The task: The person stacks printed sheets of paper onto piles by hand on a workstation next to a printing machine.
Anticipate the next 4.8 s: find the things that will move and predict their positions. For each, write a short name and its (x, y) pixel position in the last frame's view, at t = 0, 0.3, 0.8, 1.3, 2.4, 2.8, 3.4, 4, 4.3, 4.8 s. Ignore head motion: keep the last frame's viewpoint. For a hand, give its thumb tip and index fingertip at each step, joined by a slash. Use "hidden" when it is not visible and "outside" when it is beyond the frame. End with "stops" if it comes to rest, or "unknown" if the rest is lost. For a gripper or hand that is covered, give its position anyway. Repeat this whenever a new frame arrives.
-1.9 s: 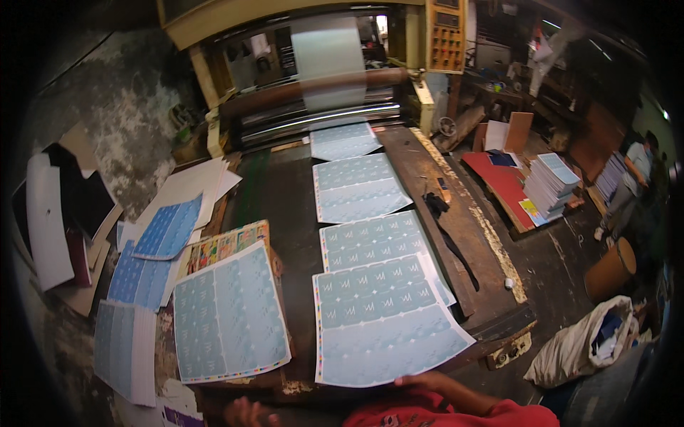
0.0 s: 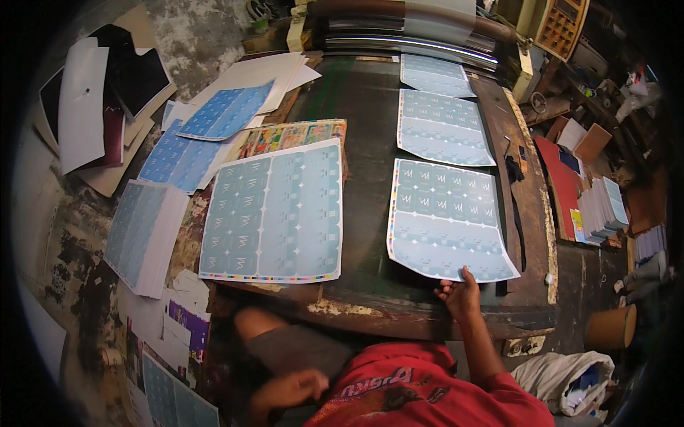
light blue printed sheet: (447, 222) (441, 197) (444, 179) (440, 73) stops
light blue printed sheet: (274, 217) (274, 217) (273, 208) (437, 244) (445, 80) stops
light blue printed sheet: hidden hidden hidden (280, 214) (390, 244) (439, 270) (422, 260) (441, 234) (462, 221) (461, 188)
light blue printed sheet: hidden hidden hidden hidden (265, 223) (265, 223) (280, 219) (273, 221) (279, 220) (272, 207)
left hand: (323, 386)/(322, 375) (351, 300)/(321, 254) (283, 264)/(298, 260) (346, 293)/(332, 264) (371, 321)/(371, 306) (340, 279)/(319, 254) (314, 254)/(281, 233) (320, 275)/(312, 256) (305, 261)/(305, 261) (276, 254)/(289, 256)
right hand: (467, 267)/(448, 274) (462, 241)/(448, 247) (454, 227)/(447, 227) (434, 292)/(422, 296) (445, 285)/(431, 280) (443, 323)/(432, 327) (450, 323)/(435, 329) (458, 283)/(447, 283) (435, 273)/(441, 262) (453, 222)/(461, 210)

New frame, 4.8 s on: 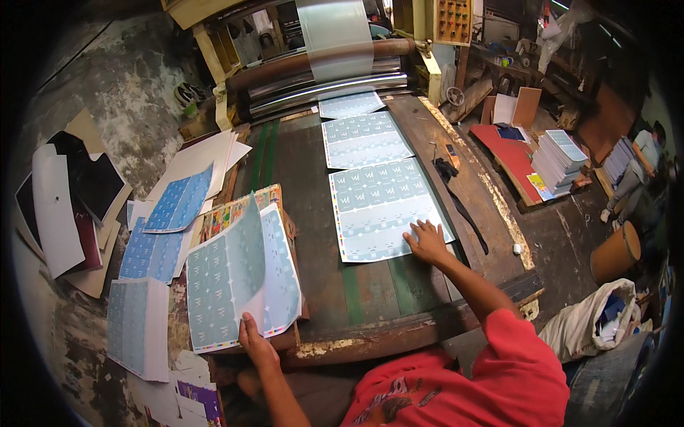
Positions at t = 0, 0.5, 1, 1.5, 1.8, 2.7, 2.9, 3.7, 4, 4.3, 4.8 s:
light blue printed sheet: (383, 208) (324, 163) (324, 163) (324, 163) (324, 163) (324, 163) (324, 163) (324, 163) (324, 163) (324, 163) hidden
light blue printed sheet: (230, 275) (363, 265) (387, 270) (383, 232) (330, 160) stops
light blue printed sheet: hidden (234, 287) (234, 287) (234, 287) (224, 287) (396, 285) (390, 271) (350, 207) stops
light blue printed sheet: hidden hidden hidden hidden hidden (233, 283) (226, 283) (348, 287) (369, 304) (380, 300) (380, 276)
left hand: (249, 315)/(261, 314) (313, 382)/(338, 334) outside (306, 329)/(287, 310) (259, 317)/(270, 312) (298, 325)/(290, 313) (295, 322)/(289, 312) (338, 340)/(324, 321) (309, 320)/(295, 307) (304, 322)/(291, 309) (292, 317)/(288, 308)
right hand: (400, 239)/(407, 225) (400, 300)/(392, 304) (425, 305)/(413, 316) (419, 273)/(411, 277) (417, 277)/(410, 273) (421, 334)/(409, 342) (425, 317)/(409, 329) (425, 311)/(417, 311) (439, 337)/(429, 347) (438, 347)/(425, 358) (441, 320)/(422, 333)

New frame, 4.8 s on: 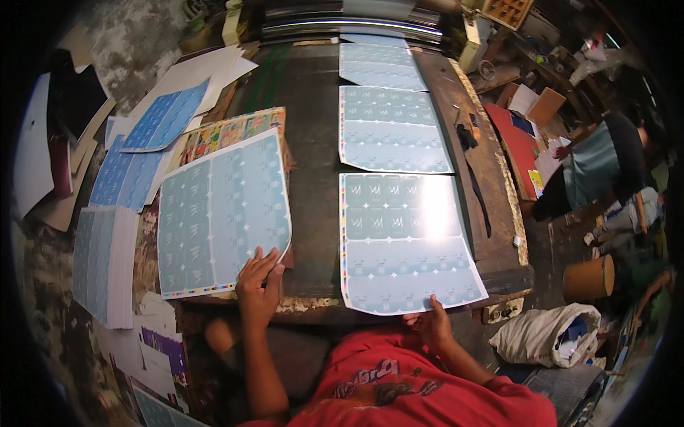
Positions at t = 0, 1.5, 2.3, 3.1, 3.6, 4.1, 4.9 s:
light blue printed sheet: (406, 242) (398, 151) (440, 108) stops
light blue printed sheet: (222, 217) (229, 217) (341, 198) (396, 183) (388, 50) stops
light blue printed sheet: hidden hidden (220, 227) (216, 219) (375, 223) (419, 257) (442, 200)
light blue printed sheet: hidden hidden hidden hidden (225, 225) (234, 225) (245, 210)
left hand: (282, 267)/(278, 254) (284, 268)/(283, 262) (319, 286)/(308, 263) (238, 265)/(247, 257) (336, 309)/(329, 290) (285, 270)/(277, 254) (224, 260)/(232, 249)
right hand: (435, 296)/(412, 305) (387, 187)/(386, 167) (385, 260)/(375, 274) (409, 235)/(393, 239) (396, 273)/(386, 272) (409, 312)/(397, 314) (409, 255)/(405, 251)

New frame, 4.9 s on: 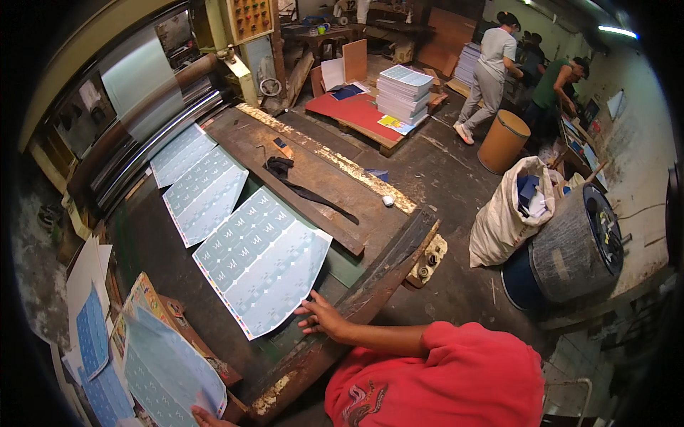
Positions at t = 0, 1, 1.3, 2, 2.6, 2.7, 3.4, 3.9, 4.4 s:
light blue printed sheet: (262, 259) (171, 265) (171, 265) (214, 196) (183, 171) stops
light blue printed sheet: (171, 368) (274, 330) (262, 315) (239, 244) (243, 225) (248, 229) (98, 318) stops
light blue printed sheet: hidden (177, 385) (168, 379) (168, 379) (174, 382) (174, 384) (181, 352) (284, 270) (262, 240)
left hand: (193, 408)/(195, 396) (233, 391)/(213, 386) (216, 370)/(195, 360) (192, 221)/(191, 238) (182, 362)/(157, 344) (228, 392)/(190, 376) (229, 401)/(232, 391) (229, 390)/(213, 384) (207, 400)/(212, 395)
right hand: (305, 300)/(304, 298) (357, 347)/(356, 362) (344, 329)/(339, 345) (312, 316)/(312, 331) (260, 282)/(257, 282) (262, 280)/(263, 273) (268, 315)/(259, 316) (311, 309)/(310, 320) (293, 275)/(290, 283)

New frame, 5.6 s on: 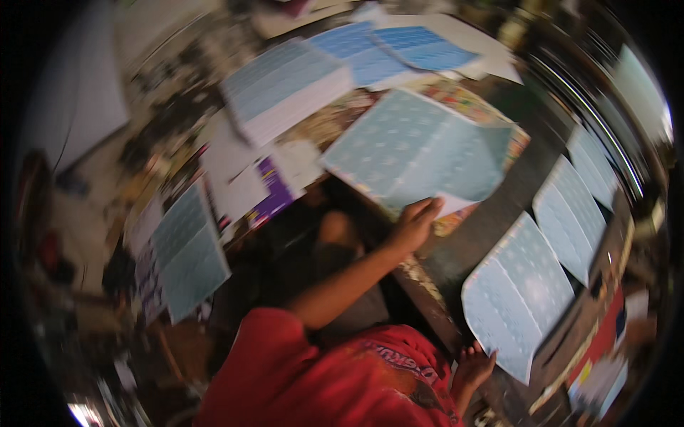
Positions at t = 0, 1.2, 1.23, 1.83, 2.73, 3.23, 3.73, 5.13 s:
light blue printed sheet: (518, 294) (561, 235) stops
light blue printed sheet: (417, 155) (492, 298) (492, 299) (546, 318) (646, 216) stops
bundle of light blue printed sheets: hidden hidden hidden (280, 81) (285, 128) (373, 135) (455, 161) (468, 169)
left hand: (436, 205)/(443, 209) (207, 119)/(228, 135) (205, 120)/(227, 135) (236, 107)/(240, 105) (319, 173)/(310, 165) (307, 170)/(299, 158) (363, 192)/(349, 196) (450, 241)/(455, 227)
right hand: (496, 351)/(483, 343) (493, 351)/(484, 344) (492, 352)/(484, 343) (478, 359)/(463, 353) (391, 162)/(388, 161) (407, 154)/(404, 147) (478, 182)/(473, 208) (518, 284)/(507, 280)

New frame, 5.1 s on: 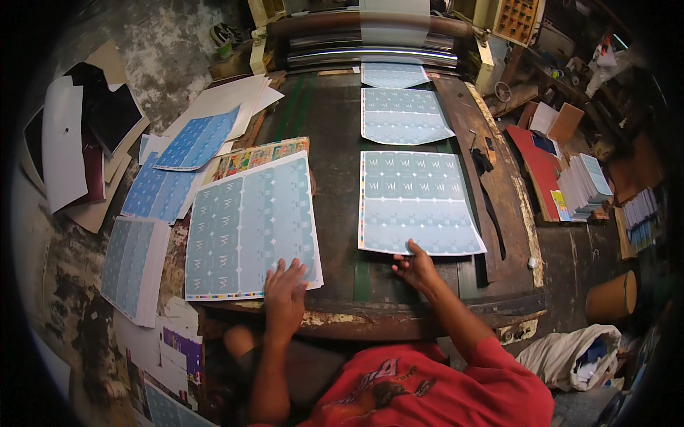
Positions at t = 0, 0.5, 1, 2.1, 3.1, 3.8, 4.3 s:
light blue printed sheet: (415, 203) (413, 170) (390, 90) stops
light blue printed sheet: (251, 232) (252, 223) (415, 246) (397, 127) stops
light blue printed sheet: hidden hidden (253, 231) (407, 258) (417, 248) (410, 183) (410, 183)
light blue printed sheet: hidden hidden hidden (251, 232) (248, 231) (400, 267) (419, 293)
left hand: (304, 282)/(302, 266) (266, 270)/(277, 269) (331, 297)/(301, 258) (331, 290)/(312, 263) (273, 275)/(279, 275) (344, 327)/(335, 299) (311, 297)/(297, 270)
right hand: (412, 240)/(401, 247) (421, 208)/(406, 214) (410, 296)/(400, 301) (426, 301)/(417, 305) (440, 300)/(420, 307) (429, 310)/(422, 305) (431, 345)/(418, 352)

